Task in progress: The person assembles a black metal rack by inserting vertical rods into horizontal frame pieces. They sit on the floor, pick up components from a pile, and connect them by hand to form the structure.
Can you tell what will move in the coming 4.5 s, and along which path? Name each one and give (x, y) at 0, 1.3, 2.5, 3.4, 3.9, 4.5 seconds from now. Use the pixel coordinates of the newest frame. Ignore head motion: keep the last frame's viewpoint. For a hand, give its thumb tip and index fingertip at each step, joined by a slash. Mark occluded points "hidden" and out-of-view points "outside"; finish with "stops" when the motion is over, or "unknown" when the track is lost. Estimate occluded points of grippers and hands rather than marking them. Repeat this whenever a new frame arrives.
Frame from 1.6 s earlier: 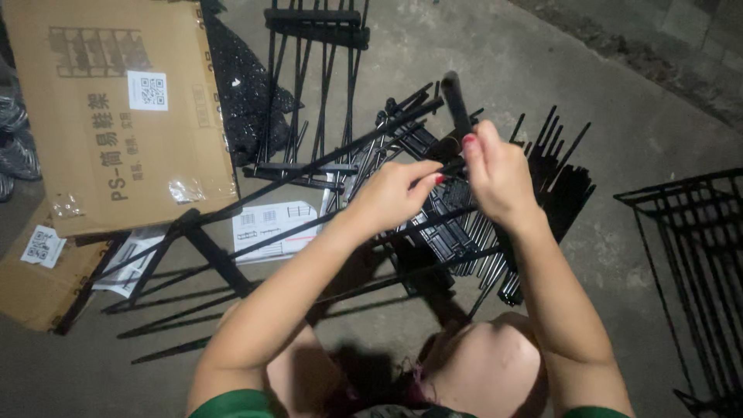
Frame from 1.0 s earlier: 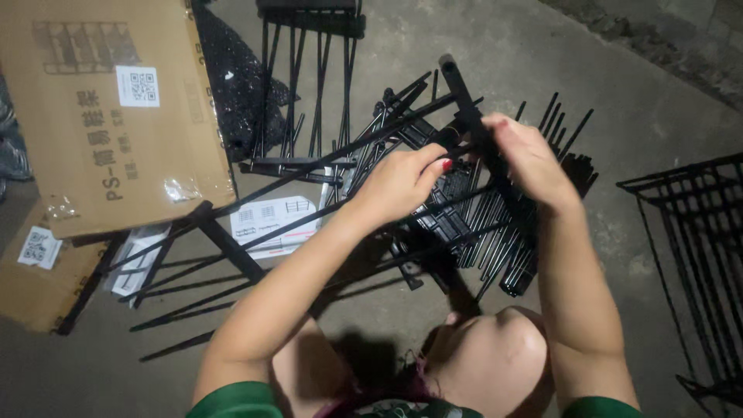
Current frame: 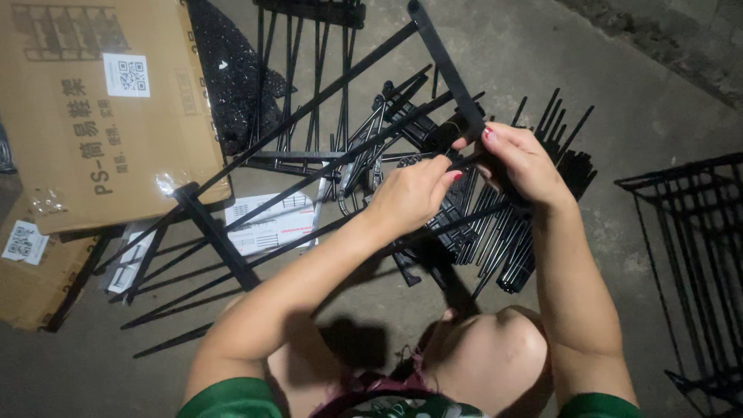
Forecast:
black four-rod shelf panel with crossbar: (284, 209) (273, 210) (269, 206) (267, 210) (265, 207) (277, 217)
black plastic end connector bar: (468, 110) (465, 122) (476, 126) (465, 126) (459, 126) (458, 136)
left hand: (455, 177)/(444, 173) (458, 183)/(442, 186) (457, 175)/(455, 179) (455, 183)/(447, 187) (449, 191)/(446, 184) (383, 78)/(375, 52)
right hand: (487, 133)/(462, 146) (476, 143)/(464, 171) (486, 129)/(455, 149) (474, 150)/(457, 159) (470, 160)/(452, 165) (467, 157)/(452, 131)

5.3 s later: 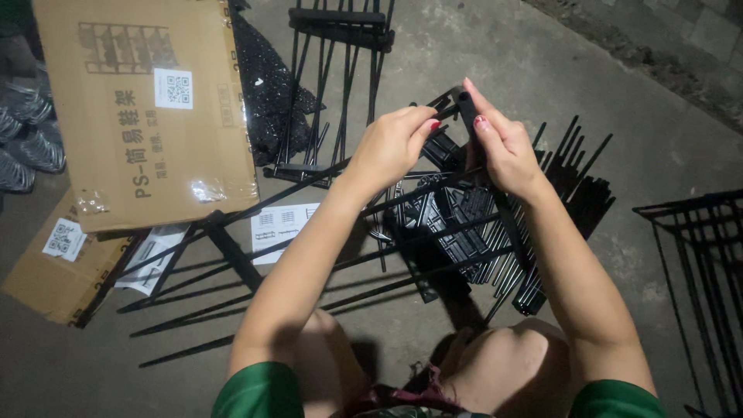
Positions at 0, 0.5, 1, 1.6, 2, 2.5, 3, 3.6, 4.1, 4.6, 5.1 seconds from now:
black four-rod shelf panel with crossbar: (308, 238) (312, 244) (311, 244) (307, 253) (302, 243) (306, 243) (312, 242) (310, 249) (309, 250) (336, 210) (368, 208)
black plastic end connector bar: (493, 180) (495, 184) (497, 198) (499, 214) (498, 203) (501, 200) (512, 201) (509, 211) (506, 218) (551, 152) (582, 129)
left hand: (434, 124)/(436, 115) (440, 134)/(441, 123) (466, 195)/(459, 191) (473, 210)/(459, 207) (469, 194)/(452, 196) (442, 147)/(444, 136) (449, 148)/(449, 140) (448, 157)/(450, 155) (447, 155)/(451, 152) (268, 200)/(257, 206) (315, 223)/(324, 207)
right hand: (480, 121)/(469, 85) (479, 124)/(470, 89) (493, 111)/(438, 118) (493, 141)/(445, 161) (484, 134)/(455, 153) (488, 131)/(471, 127) (493, 134)/(477, 137) (485, 152)/(488, 144) (481, 152)/(486, 151) (539, 78)/(527, 98) (557, 69)/(557, 68)

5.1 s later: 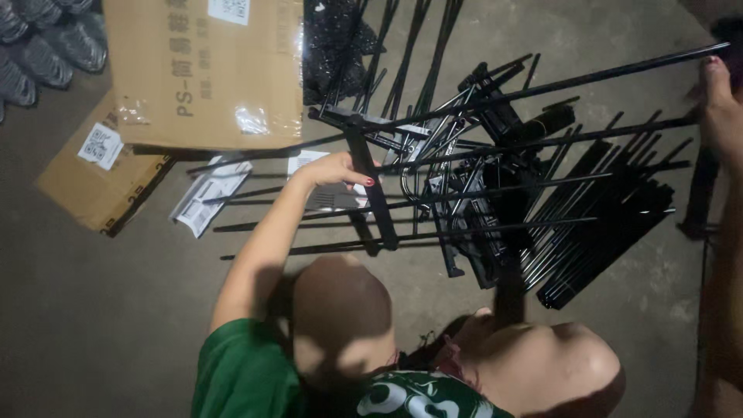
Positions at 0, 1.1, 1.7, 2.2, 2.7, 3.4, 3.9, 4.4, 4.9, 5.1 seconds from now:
black four-rod shelf panel with crossbar: (430, 180) (460, 214) (452, 206) (443, 212) (446, 208) (441, 208) (438, 211) (440, 210) stops
left hand: (368, 183)/(379, 169) (404, 207)/(407, 202) (400, 206)/(409, 195) (391, 212)/(373, 209) (393, 209)/(392, 205) (386, 210)/(386, 207) (384, 214)/(375, 213) (388, 213)/(405, 198) (392, 212)/(407, 197) (399, 212)/(412, 197)
right hand: (711, 66)/(705, 65) (448, 216)/(428, 191) (443, 207)/(430, 189) (444, 202)/(428, 180) (438, 212)/(422, 191) (437, 213)/(417, 190) (442, 213)/(423, 189) (440, 213)/(422, 188) (443, 214)/(425, 186) (447, 214)/(429, 186)

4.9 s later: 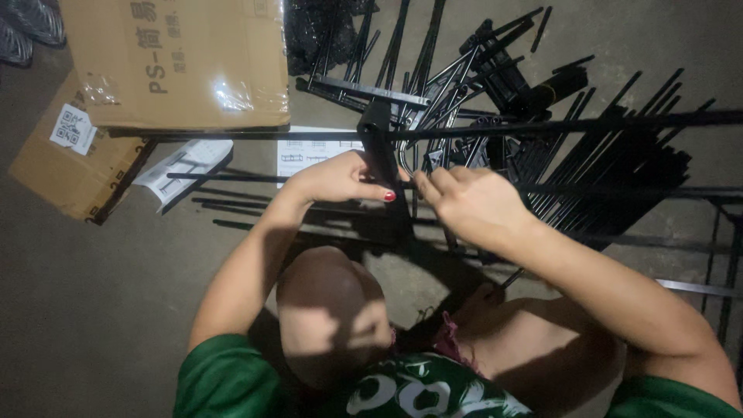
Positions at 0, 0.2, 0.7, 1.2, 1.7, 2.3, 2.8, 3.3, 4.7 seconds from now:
black four-rod shelf panel with crossbar: (441, 188) (445, 191) (451, 201) (454, 201) (389, 177) (386, 175) (394, 170) (416, 164) (416, 155)
black plastic end connector bar: hidden hidden hidden hidden (676, 122) (586, 105) (598, 111) (620, 107) (623, 95)
left hand: (389, 200)/(404, 181) (397, 200)/(409, 181) (410, 207)/(410, 202) (408, 200)/(408, 205) (318, 165)/(308, 178) (310, 151)/(287, 164) (584, 185)/(583, 156) (601, 165)/(602, 154) (614, 162)/(611, 155)
right hand: (444, 200)/(423, 171) (448, 200)/(428, 170) (450, 209)/(436, 188) (443, 214)/(428, 183) (627, 149)/(641, 121) (586, 160)/(579, 148) (597, 174)/(593, 156) (615, 180)/(635, 143) (634, 174)/(640, 144)

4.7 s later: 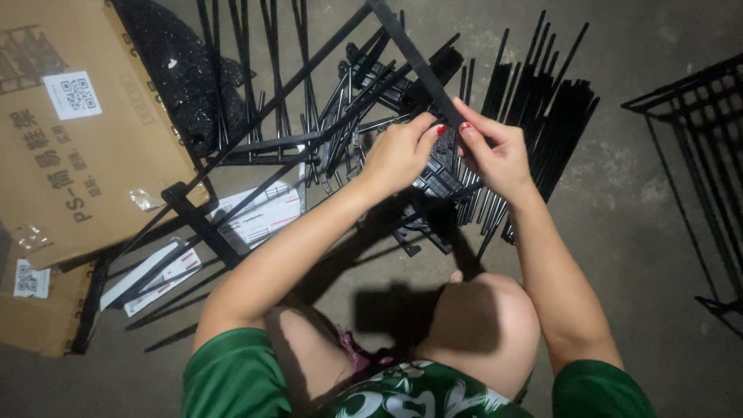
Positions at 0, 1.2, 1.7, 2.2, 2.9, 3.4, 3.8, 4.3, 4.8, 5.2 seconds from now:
black four-rod shelf panel with crossbar: (279, 192) (284, 194) (278, 198) (273, 206) (270, 210) (287, 228) (305, 221) (288, 237) (268, 244) (290, 242)
black plastic end connector bar: (423, 72) (425, 81) (435, 92) (439, 98) (431, 108) (441, 147) (456, 147) (456, 173) (454, 180) (488, 179)
left hand: (439, 129)/(440, 122) (449, 174)/(447, 178) (459, 178)/(454, 179) (460, 173)/(455, 181) (454, 197)/(446, 200) (459, 213)/(451, 207) (252, 183)/(236, 198) (208, 232)/(213, 234) (169, 246)/(192, 259) (218, 242)/(230, 247)
right hand: (465, 131)/(459, 104) (467, 117)/(444, 117) (467, 119)/(439, 135) (472, 113)/(447, 131) (464, 139)/(440, 156) (451, 150)/(449, 128) (461, 152)/(450, 147) (460, 150)/(448, 175) (470, 164)/(450, 203) (499, 158)/(474, 177)

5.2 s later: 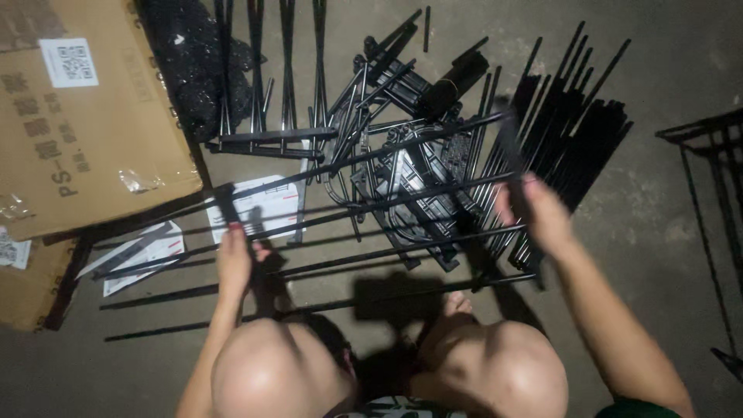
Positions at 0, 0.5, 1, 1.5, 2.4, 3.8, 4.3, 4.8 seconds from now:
black four-rod shelf panel with crossbar: (308, 236) (269, 157) (271, 135) (266, 141) (274, 158) (270, 117) (299, 74) (314, 78)
black plastic end connector bar: (522, 195) (498, 192) (491, 230) (487, 232) (461, 248) (455, 201) (515, 125) (534, 127)
left hand: (235, 226)/(246, 232) (154, 74)/(173, 92) (133, 4)/(140, 30) (141, 13)/(151, 32) (220, 77)/(193, 73) (420, 175)/(396, 160) (458, 52)/(446, 26) (426, 207)/(405, 196)
right hand: (538, 175)/(507, 192) (543, 131)/(478, 173) (542, 187)/(490, 229) (527, 189)/(487, 228) (518, 137)/(479, 162) (490, 151)/(444, 162) (498, 168)/(466, 173) (554, 168)/(489, 172)

